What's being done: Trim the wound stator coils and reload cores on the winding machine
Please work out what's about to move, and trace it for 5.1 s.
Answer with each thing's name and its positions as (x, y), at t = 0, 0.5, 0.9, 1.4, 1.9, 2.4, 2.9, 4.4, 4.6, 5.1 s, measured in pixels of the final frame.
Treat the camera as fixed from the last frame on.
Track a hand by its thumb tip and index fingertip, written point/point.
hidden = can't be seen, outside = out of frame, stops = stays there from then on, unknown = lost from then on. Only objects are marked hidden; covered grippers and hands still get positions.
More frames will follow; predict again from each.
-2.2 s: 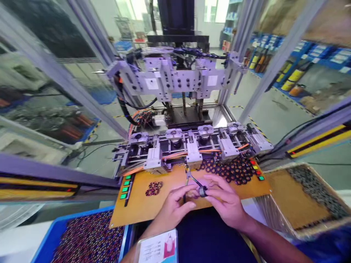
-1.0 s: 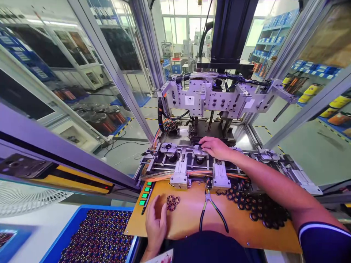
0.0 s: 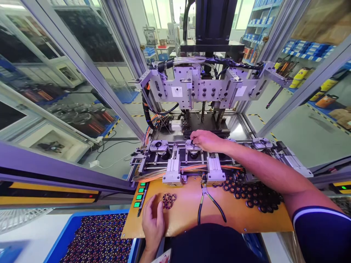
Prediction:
bare black stator core: hidden hidden hidden (257, 202) (245, 204) (216, 216) (229, 139) (228, 142) stops
left hand: (160, 203)/(156, 196) (161, 203)/(156, 195) (161, 203)/(157, 196) (152, 215)/(153, 206) (219, 221)/(218, 216) (219, 225)/(220, 210) (159, 208)/(149, 200) (163, 207)/(156, 201) (164, 207)/(157, 201) (177, 219)/(175, 210)
right hand: (195, 142)/(196, 147) (198, 144)/(194, 146) (203, 147)/(194, 149) (263, 201)/(257, 195) (249, 209)/(242, 208) (220, 224)/(217, 225) (232, 141)/(230, 143) (241, 150)/(227, 145) (238, 151)/(225, 146) (271, 209)/(264, 205)

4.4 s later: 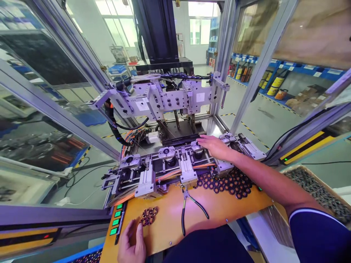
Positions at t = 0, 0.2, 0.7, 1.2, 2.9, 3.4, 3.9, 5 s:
stator wound with red copper wire: (145, 221) (145, 221) (145, 221) (145, 221) (145, 221) (145, 221) (145, 221) (128, 241)
bare black stator core: hidden hidden (239, 192) (217, 211) (226, 136) stops
left hand: (142, 225)/(135, 221) (143, 224)/(136, 221) (154, 232)/(155, 223) (214, 223)/(215, 208) unknown
right hand: (209, 148)/(197, 146) (206, 149)/(195, 147) (240, 194)/(235, 192) (223, 215)/(218, 215) (228, 136)/(225, 138) (241, 141)/(231, 137) (267, 185)/(267, 184) unknown

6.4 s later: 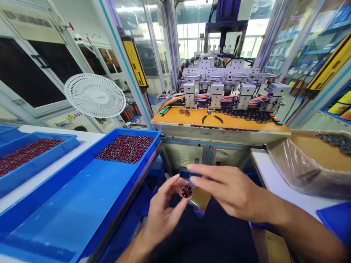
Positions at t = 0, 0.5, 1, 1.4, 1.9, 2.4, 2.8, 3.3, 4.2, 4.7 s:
stator wound with red copper wire: (186, 191) (188, 213) (199, 204) (199, 205) (196, 204) (196, 207) (199, 211) (204, 218) (200, 218) (198, 219)
left hand: (186, 197)/(178, 175) (192, 219)/(176, 193) (199, 210)/(188, 186) (200, 210)/(194, 190) (198, 211)/(195, 197) (198, 212)/(198, 201) (200, 217)/(201, 205) (206, 225)/(207, 212) (200, 228)/(202, 207) (200, 233)/(202, 213)
right hand: (212, 186)/(194, 182) (210, 261)/outside (204, 205)/(210, 211) (209, 201)/(213, 211) (206, 203)/(210, 214) (204, 199)/(208, 209) (204, 201)/(210, 209) (198, 208)/(203, 209) (205, 212)/(207, 221) (211, 223)/(213, 228)

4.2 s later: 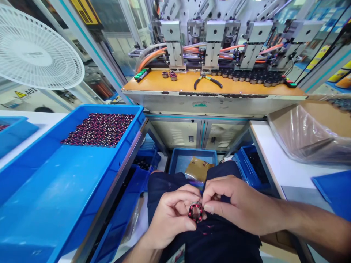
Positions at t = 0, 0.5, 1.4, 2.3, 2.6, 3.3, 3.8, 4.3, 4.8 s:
stator wound with red copper wire: (196, 212) (194, 215) (193, 213) (193, 208) (198, 218) (195, 225) (189, 209) (191, 205) (192, 203)
left hand: (197, 230)/(199, 200) (197, 239)/(199, 208) (196, 234)/(199, 205) (188, 248)/(186, 226) (190, 224)/(204, 213) (171, 226)/(197, 205) (187, 243)/(174, 217) (192, 217)/(194, 201) (183, 191)/(200, 201)
right hand: (203, 205)/(206, 215) (212, 219)/(214, 224) (203, 212)/(199, 214) (209, 201)/(206, 208) unknown

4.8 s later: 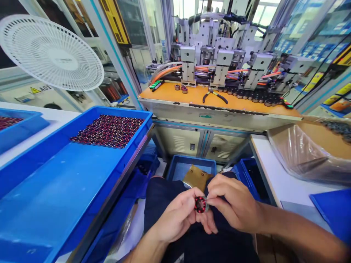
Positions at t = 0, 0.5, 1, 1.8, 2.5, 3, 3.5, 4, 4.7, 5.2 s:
pliers with black and green handles: (213, 94) (213, 94) (213, 94) (213, 94) (213, 94) (213, 94) (213, 94) (210, 98) (206, 210) (202, 208)
stator wound with red copper wire: (201, 205) (202, 198) (198, 193) (203, 188) (204, 192) (203, 190) (184, 180) (164, 174) (182, 184) (183, 187)
left hand: (193, 193)/(206, 204) (203, 207)/(193, 203) (198, 204)/(193, 195) (206, 199)/(203, 181) (203, 201)/(205, 191) (200, 198)/(207, 193) (182, 189)/(189, 184) (163, 182)/(166, 176) (179, 190)/(183, 185) (179, 195)/(184, 190)
right hand: (213, 197)/(209, 202) (214, 193)/(212, 199) (201, 201)/(206, 200) (210, 193)/(207, 188) (212, 197)/(210, 200) (220, 207)/(208, 196) (206, 108)/(209, 106) (209, 109)/(211, 99) (218, 239)/(200, 203) (212, 230)/(197, 197)

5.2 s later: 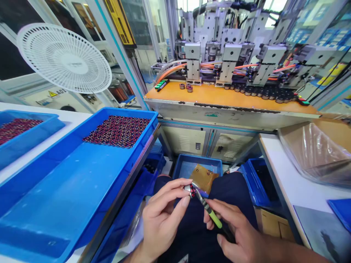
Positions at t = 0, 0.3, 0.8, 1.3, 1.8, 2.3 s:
pliers with black and green handles: (210, 212) (210, 212) (215, 206) (215, 212) (212, 210) (212, 210)
left hand: (186, 198)/(191, 194) (187, 197)/(192, 193) (187, 198)/(192, 196) (187, 206)/(178, 198) stops
right hand: (221, 236)/(204, 201) (218, 232)/(203, 204) (224, 233)/(208, 199) (230, 244)/(211, 204) (222, 243)/(209, 202) (225, 248)/(204, 207)

